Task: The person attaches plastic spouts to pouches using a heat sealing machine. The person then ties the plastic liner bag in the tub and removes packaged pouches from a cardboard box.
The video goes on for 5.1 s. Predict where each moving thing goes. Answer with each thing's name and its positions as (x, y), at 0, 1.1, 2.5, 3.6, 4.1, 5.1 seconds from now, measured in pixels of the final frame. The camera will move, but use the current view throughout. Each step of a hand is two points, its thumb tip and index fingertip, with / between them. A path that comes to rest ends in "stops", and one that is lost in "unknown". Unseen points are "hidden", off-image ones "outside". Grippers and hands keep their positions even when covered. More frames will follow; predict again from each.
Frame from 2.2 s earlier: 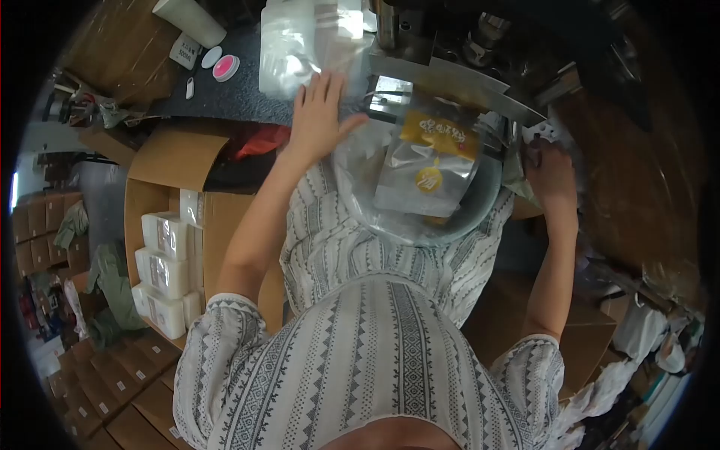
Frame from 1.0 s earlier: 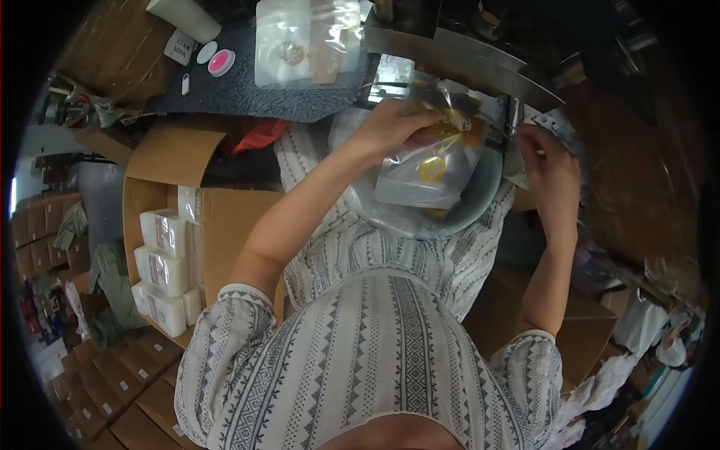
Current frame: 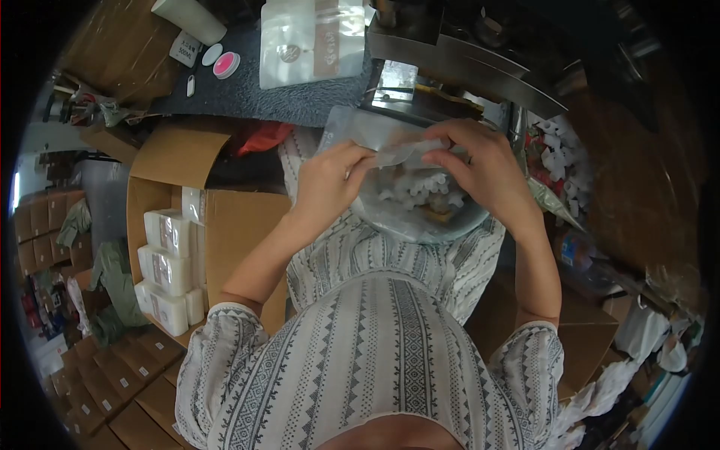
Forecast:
clear pouch with yellow label: (380, 148) (434, 156) hidden hidden hidden hidden
clear pouch with yellow label: (313, 43) (312, 63) (434, 156) hidden hidden hidden
clear pouch with yellow label: hidden hidden (312, 67) (432, 154) (432, 154) hidden
clear pouch with yellow label: hidden hidden hidden (310, 64) (324, 118) (436, 154)
left hand: (369, 159)/(368, 156) (341, 57)/(319, 33) (340, 110)/(330, 86) (365, 89)/(357, 77) (316, 133)/(315, 129) (368, 78)/(346, 59)
right hand: (433, 153)/(433, 130) (543, 166)/(543, 153) (537, 148)/(535, 136) (539, 151)/(543, 132) (549, 165)/(551, 145) (552, 156)/(556, 148)

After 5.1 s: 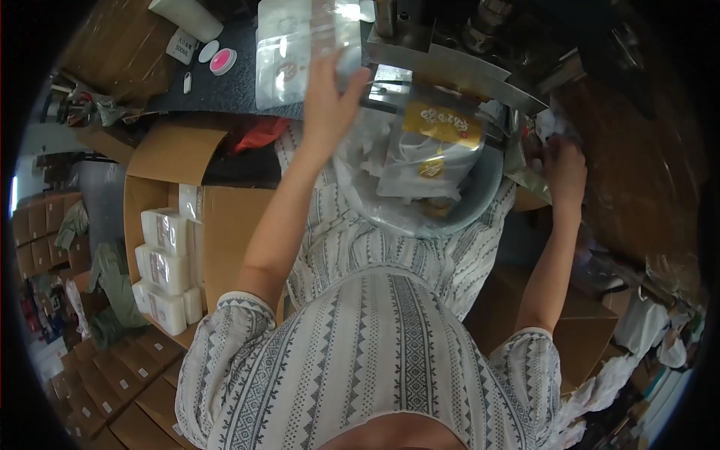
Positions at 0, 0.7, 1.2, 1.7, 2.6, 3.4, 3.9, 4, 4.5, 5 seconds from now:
clear pouch with yellow label: (307, 56) (390, 143) (429, 149) (429, 149) hidden hidden hidden hidden hidden hidden
clear pouch with yellow label: hidden (309, 57) (309, 57) (331, 126) (432, 149) hidden hidden hidden hidden hidden
clear pouch with yellow label: hidden hidden hidden (309, 50) (310, 55) (407, 152) (434, 149) (434, 149) hidden hidden
clear pouch with yellow label: hidden hidden hidden hidden hidden (307, 51) (310, 56) (311, 59) (377, 136) (429, 152)
white plastic spout: hidden hidden hidden hidden hidden (454, 129) (451, 114) (450, 111) (446, 95) hidden
left hand: (364, 71)/(343, 52) (390, 160)/(391, 154) (396, 86)/(390, 84) (330, 132)/(330, 123) (352, 101)/(337, 73) (412, 165)/(409, 161) (356, 70)/(327, 43) (361, 114)/(349, 79) (371, 154)/(370, 148) (435, 110)/(437, 117)
right hand: (550, 149)/(553, 140) (446, 153)/(443, 124) (542, 161)/(545, 152) (457, 123)/(461, 107) (541, 148)/(546, 136) (458, 145)/(459, 119) (549, 156)/(551, 147) (551, 154)/(552, 147) (442, 148)/(446, 124) (527, 142)/(532, 129)

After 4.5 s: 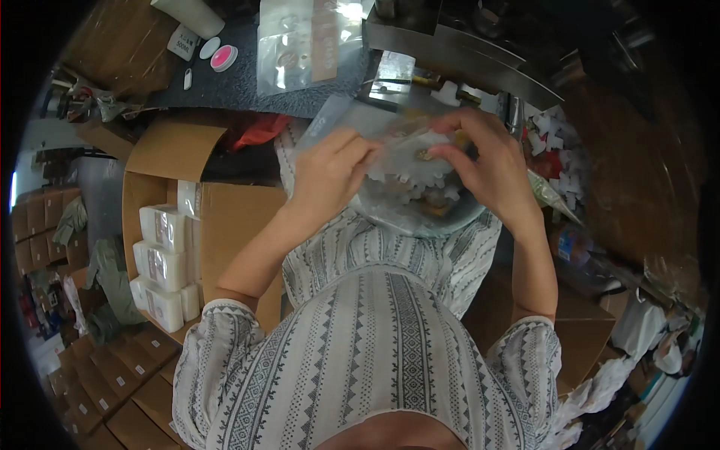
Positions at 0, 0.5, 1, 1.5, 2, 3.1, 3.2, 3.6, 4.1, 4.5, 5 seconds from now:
clear pouch with yellow label: (377, 133) (429, 150) (429, 142) hidden hidden hidden hidden hidden hidden hidden hidden
clear pouch with yellow label: (309, 47) (309, 47) (308, 93) (416, 167) (430, 144) hidden hidden hidden hidden hidden hidden
clear pouch with yellow label: hidden hidden hidden (311, 36) (313, 32) (386, 136) (408, 155) (429, 154) (432, 140) (432, 140) hidden
clear pouch with yellow label: hidden hidden hidden hidden hidden (312, 46) (312, 46) (312, 46) (314, 69) (321, 87) (396, 136)
white plastic spout: hidden hidden (499, 133) (450, 109) hidden hidden hidden hidden hidden hidden hidden
white plastic spout: hidden hidden hidden hidden hidden (430, 138) (451, 128) hidden hidden hidden hidden
white plastic spout: hidden hidden hidden hidden hidden hidden hidden hidden hidden (549, 166) (443, 139)
left hand: (371, 151)/(369, 146) (435, 109)/(437, 116) (320, 114)/(315, 109) (417, 151)/(416, 151) (335, 27)/(330, 37) (376, 157)/(375, 151) (403, 165)/(401, 160) (429, 114)/(429, 127) (322, 116)/(323, 82) (316, 115)/(322, 101) (383, 155)/(386, 147)
right hand: (442, 146)/(446, 122) (526, 142)/(532, 129) (495, 143)/(495, 126) (460, 131)/(463, 107) (560, 174)/(569, 171) (438, 146)/(431, 119) (452, 142)/(448, 116) (535, 160)/(543, 153) (542, 167)/(540, 161) (552, 165)/(552, 158) (454, 147)/(449, 127)

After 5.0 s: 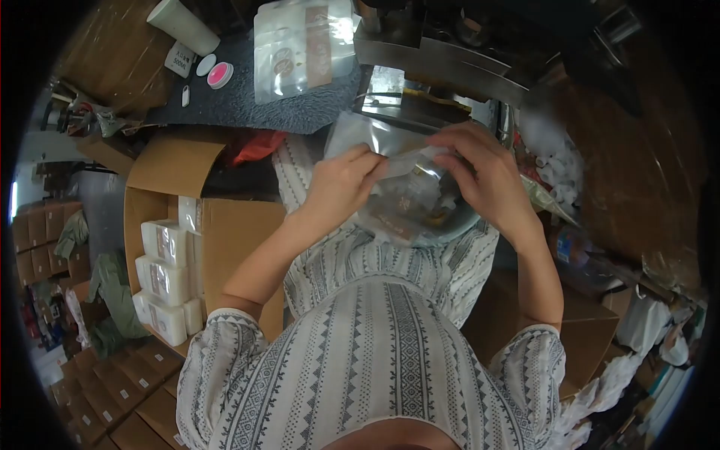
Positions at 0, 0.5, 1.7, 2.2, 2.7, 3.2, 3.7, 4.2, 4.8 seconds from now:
clear pouch with yellow label: (385, 152) (421, 164) hidden hidden hidden hidden hidden hidden hidden
clear pouch with yellow label: (304, 54) (304, 54) (419, 164) (420, 161) (420, 161) hidden hidden hidden hidden
clear pouch with yellow label: hidden hidden (303, 47) (304, 60) (303, 96) (376, 154) (418, 172) (422, 154) (422, 154)
clear pouch with yellow label: hidden hidden hidden hidden hidden (303, 83) (303, 83) (296, 88) (303, 110)
white plastic spout: hidden hidden hidden hidden hidden (431, 154) (449, 118) (442, 115) (433, 113)
left hand: (377, 169)/(379, 161) (419, 129)/(411, 141) (424, 119)/(424, 133) (340, 58)/(312, 34) (322, 132)/(313, 118) (375, 174)/(377, 168) (422, 157)/(418, 165) (351, 98)/(333, 83) (310, 141)/(308, 114)
right hand: (445, 158)/(439, 139) (521, 137)/(524, 130) (528, 150)/(538, 137) (548, 171)/(555, 159) (547, 156)/(550, 141) (436, 163)/(437, 143) (486, 138)/(489, 116) (526, 152)/(527, 140) (499, 164)/(508, 146)

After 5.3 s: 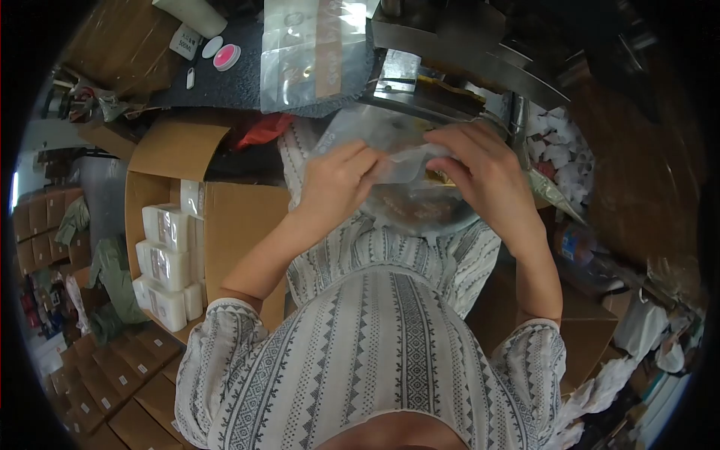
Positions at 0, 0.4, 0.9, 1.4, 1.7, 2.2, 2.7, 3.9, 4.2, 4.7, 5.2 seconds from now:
clear pouch with yellow label: (377, 148) (437, 150) (436, 143) hidden hidden hidden hidden hidden hidden hidden hidden
clear pouch with yellow label: (313, 63) (313, 63) (311, 89) (395, 144) (434, 156) (438, 148) (438, 148) hidden hidden hidden hidden
clear pouch with yellow label: hidden hidden hidden (315, 44) (315, 44) (321, 73) (353, 119) (433, 150) (433, 150) (433, 150) hidden
clear pouch with yellow label: hidden hidden hidden hidden hidden hidden (318, 34) (316, 26) (316, 58) (342, 107) (427, 161)
white plastic spout: hidden hidden (546, 149) (447, 141) (464, 94) (456, 102) (449, 110) hidden hidden hidden hidden
white plastic spout: hidden hidden hidden hidden hidden hidden hidden hidden hidden (502, 132) (452, 101)
left hand: (378, 162)/(380, 155) (448, 120)/(449, 127) (326, 111)/(319, 99) (388, 159)/(390, 151) (436, 130)/(434, 140) (354, 103)/(343, 75) (349, 130)/(350, 125) (340, 14)/outside (337, 49)/(322, 29) (331, 126)/(332, 122) (424, 147)/(423, 153)
right hand: (440, 162)/(439, 133) (515, 148)/(522, 129) (541, 159)/(548, 149) (453, 149)/(446, 128) (506, 139)/(511, 115) (538, 135)/(541, 114) (496, 149)/(493, 125) (542, 149)/(545, 133) (535, 151)/(534, 133) (510, 147)/(510, 127) (496, 138)/(495, 113)

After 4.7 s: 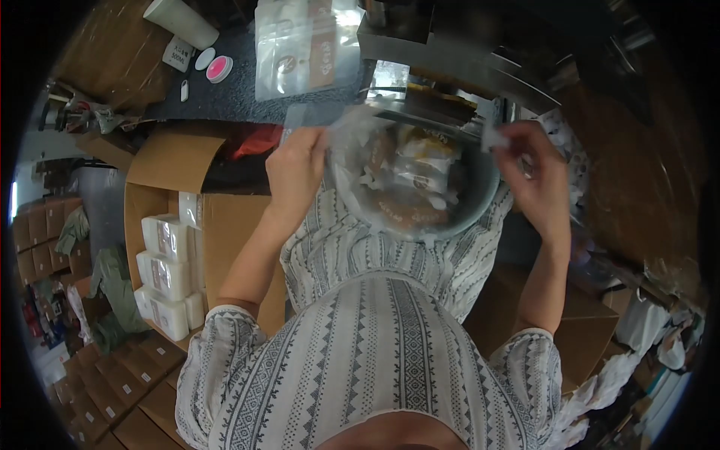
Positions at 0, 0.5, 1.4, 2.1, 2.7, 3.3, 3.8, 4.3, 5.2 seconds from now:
clear pouch with yellow label: (332, 121) (417, 171) (419, 165) hidden hidden hidden hidden hidden hidden
clear pouch with yellow label: (306, 51) (306, 51) (340, 129) (427, 150) (427, 150) hidden hidden hidden hidden
clear pouch with yellow label: hidden hidden (307, 52) (307, 52) (310, 100) (413, 174) (423, 147) (423, 147) hidden
clear pouch with yellow label: hidden hidden hidden hidden hidden (306, 50) (308, 45) (302, 77) (411, 174)
white plastic spout: (493, 138) (442, 109) hidden hidden hidden hidden hidden hidden hidden
white plastic spout: hidden hidden (445, 132) (444, 111) (442, 94) hidden hidden hidden hidden
white plastic spout: hidden hidden hidden hidden (544, 156) (447, 114) (446, 105) (444, 96) hidden
left hand: (323, 138)/(324, 134) (415, 156)/(415, 162) (330, 143)/(330, 137) (371, 86)/(362, 79) (313, 122)/(316, 109) (412, 158)/(408, 156) (319, 14)/(310, 12) (329, 63)/(310, 39) (416, 160)/(416, 162)
right hand: (501, 154)/(500, 134) (486, 146)/(485, 120) (447, 149)/(449, 122) (536, 153)/(544, 145) (544, 157)/(549, 147) (473, 145)/(474, 119) (525, 139)/(518, 127) (534, 141)/(541, 134) (479, 139)/(485, 116)

